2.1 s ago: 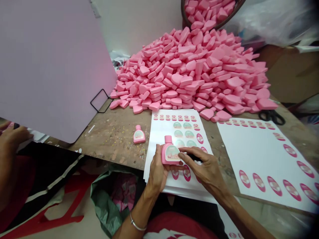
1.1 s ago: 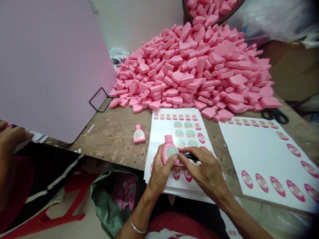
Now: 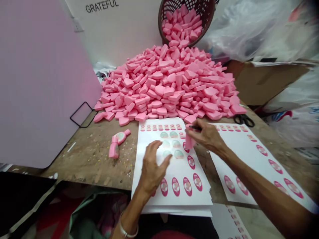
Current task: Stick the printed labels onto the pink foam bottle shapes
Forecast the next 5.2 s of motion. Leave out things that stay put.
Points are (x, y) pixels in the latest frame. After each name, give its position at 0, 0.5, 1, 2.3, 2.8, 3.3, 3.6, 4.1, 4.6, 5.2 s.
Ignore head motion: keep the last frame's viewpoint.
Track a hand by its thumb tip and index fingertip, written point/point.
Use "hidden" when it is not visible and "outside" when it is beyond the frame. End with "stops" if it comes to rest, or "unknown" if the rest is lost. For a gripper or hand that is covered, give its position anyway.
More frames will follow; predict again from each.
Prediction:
pink foam bottle: (114, 149) (114, 149) (114, 149) (114, 149) (114, 149) (123, 147) (128, 145) stops
pink foam bottle: (189, 138) (165, 158) (172, 157) (168, 157) (167, 156) (125, 151) (104, 148) stops
pink foam bottle: (190, 119) (190, 119) (190, 119) (190, 119) (190, 119) (191, 119) (193, 125) (159, 158) stops
small black tweezers: (195, 128) (187, 151) (190, 153) (188, 158) (188, 150) (194, 116) (200, 121) (178, 150) (178, 152) (181, 156)
left hand: (169, 154)/(164, 142) (172, 156)/(171, 155) (179, 152)/(177, 152) (156, 148)/(171, 149) (176, 161)/(173, 151) unknown
right hand: (187, 132)/(189, 130) (186, 150)/(186, 150) (186, 151)/(187, 152) (176, 155)/(174, 154) (174, 155)/(178, 146) (197, 122)/(192, 114) (198, 126)/(192, 122) (177, 149)/(176, 148) (174, 151)/(175, 152) (171, 153)/(168, 150)

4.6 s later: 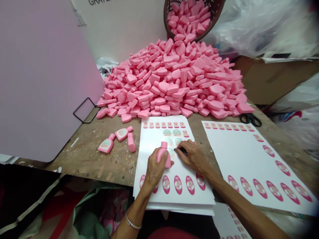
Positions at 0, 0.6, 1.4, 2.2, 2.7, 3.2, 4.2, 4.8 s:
pink foam bottle: (164, 155) (163, 156) (165, 156) (132, 146) stops
pink foam bottle: hidden hidden hidden (189, 117) (172, 145) (175, 143) (172, 146) (174, 147)
small black tweezers: (181, 150) (185, 154) (188, 145) (199, 120) (190, 138) (189, 140) (193, 147) (197, 137)
left hand: (168, 150)/(168, 150) (152, 146)/(165, 147) (174, 161)/(171, 152) (158, 143)/(157, 139) (178, 141)/(175, 143) (181, 138)/(178, 142) (160, 135)/(177, 136) (186, 152)/(182, 144)
right hand: (177, 149)/(178, 150) (175, 151)/(171, 148) (170, 153)/(174, 140) (185, 123)/(194, 121) (188, 136)/(189, 137) (185, 140)/(187, 140) (180, 143)/(177, 141) (177, 145)/(184, 129)

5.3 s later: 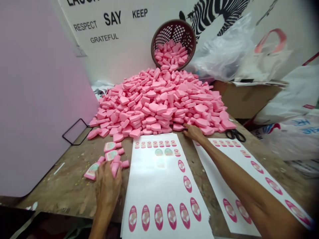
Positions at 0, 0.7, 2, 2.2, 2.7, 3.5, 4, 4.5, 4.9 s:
pink foam bottle: (122, 165) (111, 166) stops
pink foam bottle: (115, 167) (113, 190) stops
pink foam bottle: hidden (152, 167) (154, 165) (153, 165) (151, 167) (156, 173) (87, 186) (91, 185) (91, 185)
pink foam bottle: hidden hidden hidden hidden hidden hidden (196, 130) (155, 169) (161, 155)
small black tweezers: (185, 129) (172, 156) (169, 159) (171, 161) (168, 166) (163, 157) (203, 131) (169, 175) (178, 148)
left hand: (119, 164)/(115, 159) (160, 167)/(158, 163) (157, 161)/(156, 160) (154, 160)/(155, 161) (137, 160)/(153, 160) (164, 178)/(162, 166) (117, 162)/(109, 155) (157, 166)/(159, 166) (166, 151)/(163, 153)
right hand: (185, 130)/(184, 126) (170, 154)/(169, 154) (165, 160)/(167, 160) (165, 160)/(169, 161) (157, 166)/(155, 163) (154, 165)/(156, 150) (192, 132)/(200, 129) (160, 180)/(160, 164) (175, 148)/(176, 149)

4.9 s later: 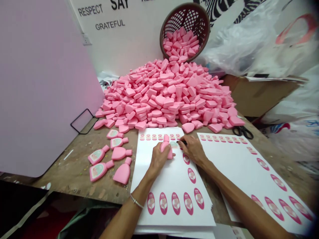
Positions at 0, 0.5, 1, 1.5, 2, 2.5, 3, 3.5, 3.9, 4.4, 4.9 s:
pink foam bottle: (166, 147) (168, 146) (169, 147) (166, 148) (166, 148) (119, 152) (123, 159) stops
pink foam bottle: (188, 127) (188, 127) (188, 127) (188, 127) (188, 127) (188, 127) (173, 159) (155, 148) stops
small black tweezers: (182, 141) (181, 142) (188, 145) (184, 149) (184, 147) (193, 126) (177, 147) (171, 143) (170, 144) (175, 146) (173, 146)
pale green printed label: (164, 146) (164, 146) (164, 146) (164, 146) (164, 146) (164, 146) (164, 146) (164, 146) (162, 146) (157, 151) (154, 151)
left hand: (172, 143)/(169, 146) (173, 141)/(171, 143) (161, 137)/(174, 142) (158, 138)/(173, 144) (174, 149)/(173, 144) (137, 150)/(137, 149) (176, 151)/(179, 153) (161, 143)/(159, 146) (160, 143)/(158, 146) (148, 139)/(161, 143) (147, 139)/(161, 144)
right hand: (180, 141)/(180, 142) (177, 142)/(180, 143) (177, 142)/(175, 139) (172, 146)/(170, 144) (173, 145)/(173, 142) (191, 130)/(190, 122) (180, 148)/(171, 141) (169, 143)/(169, 144) (166, 145)/(170, 145) (164, 144)/(161, 142) (161, 145)/(160, 144)

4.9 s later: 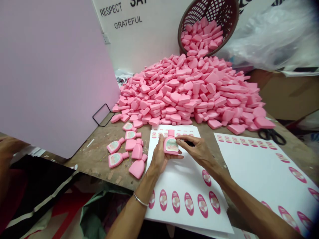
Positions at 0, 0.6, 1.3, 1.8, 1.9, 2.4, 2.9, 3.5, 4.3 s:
pink foam bottle: (171, 144) (166, 151) (168, 157) (172, 159) (173, 160) (170, 157) (172, 161) (172, 162) (170, 168)
small black tweezers: (189, 143) (192, 138) (188, 151) (186, 155) (183, 158) (183, 158) (183, 159) (188, 164) hidden
pale green printed label: (171, 144) (165, 152) (166, 162) (171, 163) (171, 163) (169, 160) (167, 167) (165, 169) (173, 165)
left hand: (163, 133)/(176, 140) (171, 152)/(174, 147) (156, 144)/(175, 152) (169, 148)/(180, 155) (169, 147)/(180, 156) (162, 145)/(176, 153) (167, 148)/(177, 155) (165, 151)/(175, 158) (162, 154)/(177, 164)
right hand: (177, 141)/(175, 140) (180, 136)/(183, 134) (184, 149)/(182, 149) (178, 155)/(181, 156) (178, 158)/(182, 158) (183, 154)/(179, 146) (177, 158)/(177, 157) (175, 161)/(178, 162) (181, 159)/(183, 159)

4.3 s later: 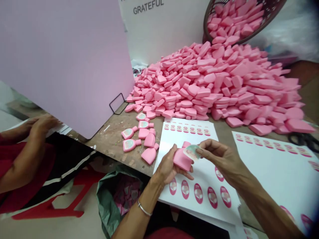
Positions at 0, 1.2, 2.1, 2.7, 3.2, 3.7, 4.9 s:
pale green printed label: (192, 152) (187, 158) (187, 156) (190, 158) (189, 159) (188, 158) (185, 155)
left hand: (176, 144)/(191, 155) (177, 141)/(195, 149) (191, 157)/(194, 152) (193, 169)/(196, 152) (194, 170)/(193, 146) (194, 171)/(192, 145) (189, 156)/(192, 150)
right hand: (198, 150)/(198, 151) (192, 155)/(194, 157) (191, 154)/(193, 157) (194, 155)/(196, 156) (194, 157)/(196, 158) (192, 155)/(195, 158) (206, 142)/(206, 127)

